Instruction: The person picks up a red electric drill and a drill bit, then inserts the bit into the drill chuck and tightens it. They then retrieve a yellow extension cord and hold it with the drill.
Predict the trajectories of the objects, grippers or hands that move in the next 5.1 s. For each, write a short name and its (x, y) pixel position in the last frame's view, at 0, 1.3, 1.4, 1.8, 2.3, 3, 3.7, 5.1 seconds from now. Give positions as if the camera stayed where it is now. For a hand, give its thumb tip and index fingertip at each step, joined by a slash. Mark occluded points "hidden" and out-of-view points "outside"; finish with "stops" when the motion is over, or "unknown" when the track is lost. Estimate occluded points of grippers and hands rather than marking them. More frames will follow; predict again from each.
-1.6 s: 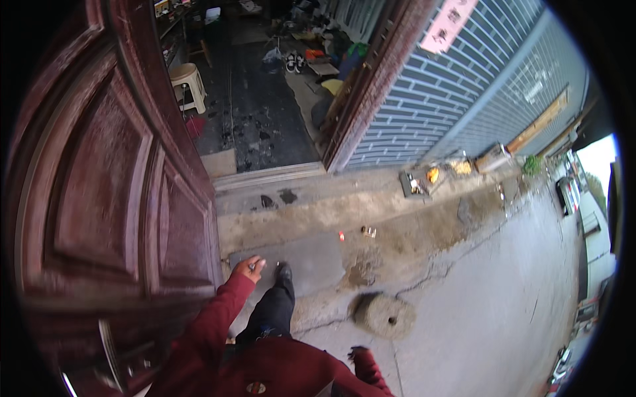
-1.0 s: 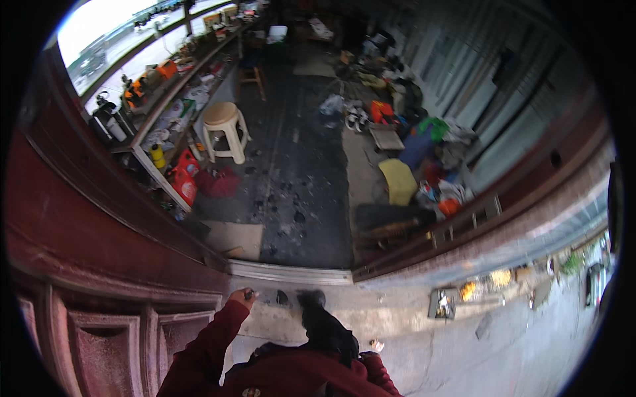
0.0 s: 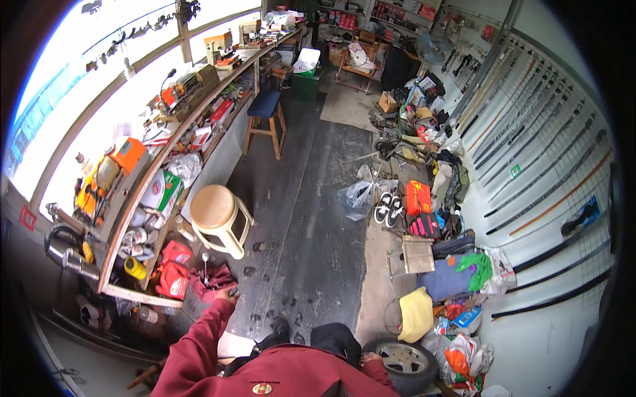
red electric drill with black cord: hidden hidden hidden hidden hidden hidden (438, 90) (435, 116)
small metal part: (234, 293) (277, 113) (285, 102) (301, 93) (319, 71) (357, 68) hidden hidden
left hand: (238, 294)/(233, 294) (279, 112)/(280, 114) (287, 102)/(288, 105) (304, 92)/(303, 96) (323, 72)/(322, 74) (357, 68)/(357, 69) (399, 90)/(406, 91) (436, 110)/(435, 109)
right hand: (362, 354)/(360, 354) (359, 180)/(360, 184) (357, 178)/(358, 182) (368, 120)/(366, 121) (364, 111)/(363, 114) (372, 91)/(370, 93) (402, 107)/(402, 107) (403, 153)/(398, 153)

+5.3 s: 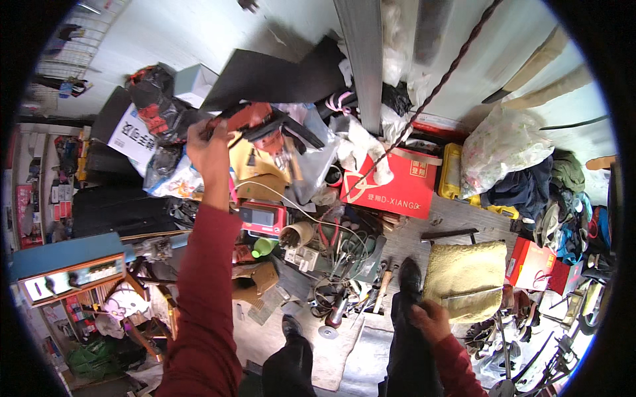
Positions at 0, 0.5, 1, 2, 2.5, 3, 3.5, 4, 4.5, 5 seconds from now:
red electric drill with black cord: (253, 121) (175, 356) hidden hidden hidden outside hidden outside hidden hidden
black rubber sheet: (260, 79) (315, 142) (345, 183) stops
left hand: (222, 122)/(212, 120) (184, 362)/(159, 350) outside outside outside outside outside unknown
right hand: (416, 310)/(415, 311) (306, 252)/(277, 269) outside/(298, 395) outside outside outside outside (527, 370)/(517, 375) outside outside

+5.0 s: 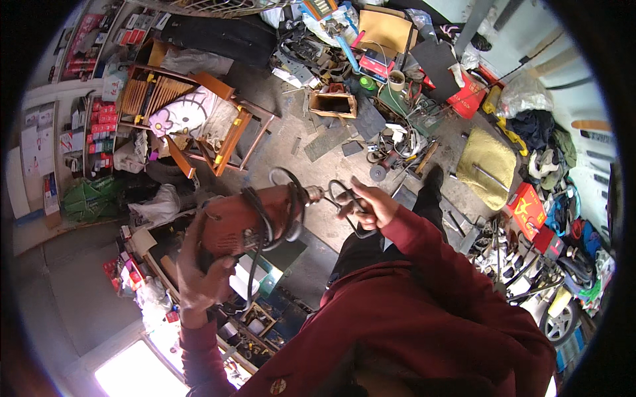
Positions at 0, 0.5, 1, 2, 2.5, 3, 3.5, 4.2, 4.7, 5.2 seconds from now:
red electric drill with black cord: (250, 218) (277, 245) (213, 211) (251, 256) (255, 236) (245, 243) (245, 255) (222, 233) (238, 265) (251, 258)
thin drill bit: hidden hidden (271, 159) hidden hidden hidden hidden hidden hidden (232, 196)
left hand: (229, 261)/(203, 213) (262, 282)/(247, 232) (174, 257)/(195, 242) (241, 285)/(231, 244) (238, 259)/(225, 230) (228, 269)/(211, 239) (230, 275)/(218, 245) (207, 269)/(202, 245) (202, 263)/(237, 247) (223, 252)/(255, 227)
right hand: (352, 176)/(337, 200) (313, 188)/(312, 180) (380, 213)/(384, 214) (285, 236)/(294, 222) (305, 235)/(314, 218) (333, 223)/(340, 229) (387, 184)/(385, 182) (289, 216)/(279, 212) (224, 252)/(233, 240) (281, 266)/(288, 267)

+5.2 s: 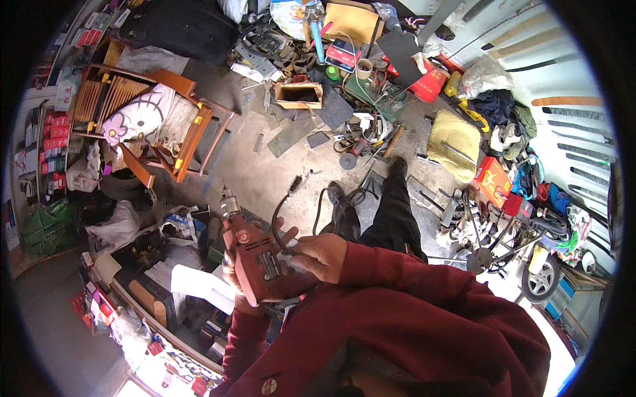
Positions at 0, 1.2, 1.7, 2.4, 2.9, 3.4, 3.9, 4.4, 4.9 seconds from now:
red electric drill with black cord: (256, 258) (270, 264) (282, 265) (297, 250) (299, 244) (304, 247) (329, 249) (328, 234) (301, 251)
metal chuck key: (312, 174) (333, 194) (298, 223) (304, 190) (311, 191) (322, 194) (321, 197) (321, 200) (320, 202)
thin drill bit: (224, 185) (264, 184) (267, 178) (296, 169) (299, 167) hidden hidden hidden hidden
left hand: (222, 256)/(253, 221) (255, 267)/(290, 236) (268, 269)/(297, 229) (314, 263)/(301, 224) (319, 261)/(297, 219) (325, 264)/(299, 222) (346, 273)/(322, 229) (344, 260)/(318, 223) (324, 270)/(302, 235)
right hand: (296, 260)/(300, 261) (369, 155)/(356, 151) (308, 219)/(299, 215) (324, 182)/(307, 183) (335, 180)/(319, 183) (338, 186)/(324, 190) (370, 179)/(368, 208) (344, 161)/(339, 167) (330, 192)/(332, 217)

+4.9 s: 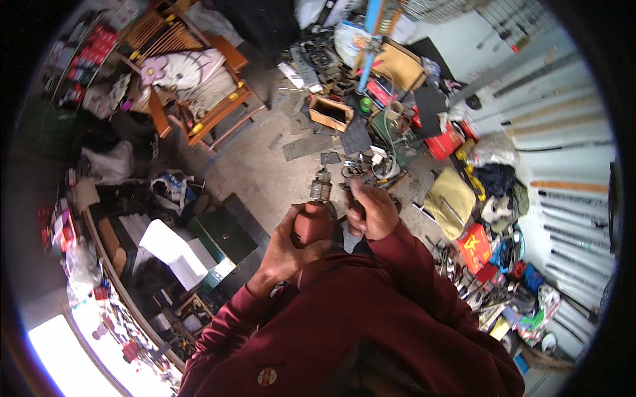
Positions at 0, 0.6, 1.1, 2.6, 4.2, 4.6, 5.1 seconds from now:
red electric drill with black cord: (313, 223) (338, 230) (347, 225) (389, 220) (348, 190) (341, 185) (343, 187)
metal chuck key: (346, 186) (377, 196) (386, 189) hidden hidden hidden hidden
thin drill bit: hidden (368, 173) (375, 170) (416, 193) (391, 158) (394, 110) hidden
left hand: (330, 246)/(318, 210) (349, 253)/(343, 211) (359, 248)/(352, 208) (396, 244)/(389, 211) (356, 191)/(342, 188) (351, 189)/(338, 185) (354, 194)/(341, 187)
right hand: (358, 179)/(349, 202) (374, 197)/(378, 192) (396, 187)/(382, 207) (422, 182)/(408, 187) (396, 156)/(396, 158) (397, 117)/(396, 111) (400, 106)/(400, 103)

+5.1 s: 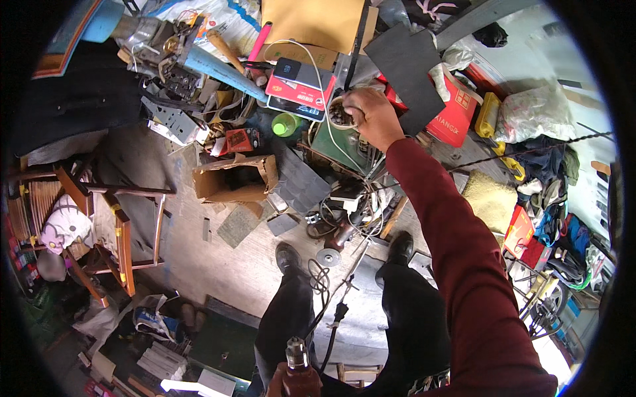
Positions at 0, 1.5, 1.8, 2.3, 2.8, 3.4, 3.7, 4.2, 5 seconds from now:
red electric drill with black cord: (298, 380) hidden hidden outside hidden hidden hidden hidden outside

